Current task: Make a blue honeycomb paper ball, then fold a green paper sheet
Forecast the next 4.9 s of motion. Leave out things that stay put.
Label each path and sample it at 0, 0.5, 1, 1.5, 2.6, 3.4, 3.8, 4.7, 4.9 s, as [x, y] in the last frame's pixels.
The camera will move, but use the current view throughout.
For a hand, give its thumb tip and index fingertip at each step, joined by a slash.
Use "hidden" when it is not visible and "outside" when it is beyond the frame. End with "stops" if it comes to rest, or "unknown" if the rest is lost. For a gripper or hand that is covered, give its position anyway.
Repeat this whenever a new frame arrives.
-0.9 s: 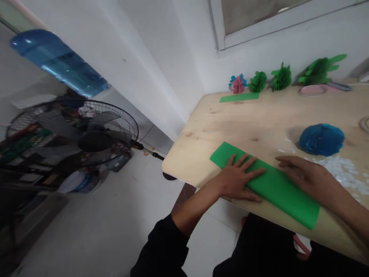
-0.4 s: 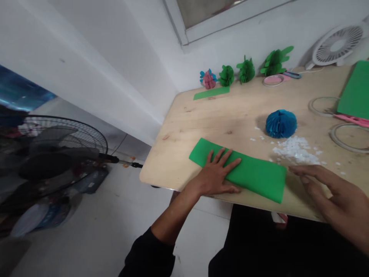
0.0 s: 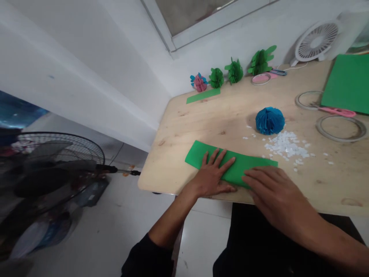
left hand: [237, 194]/[234, 159] [231, 188]/[234, 160] [233, 188]/[234, 159] unknown
right hand: [253, 188]/[242, 182] [231, 189]/[230, 189] [231, 189]/[226, 185] [249, 200]/[237, 189] [268, 219]/[256, 202] [258, 218]/[247, 199] [257, 220]/[247, 199] [260, 216]/[248, 200] [260, 215]/[248, 199]

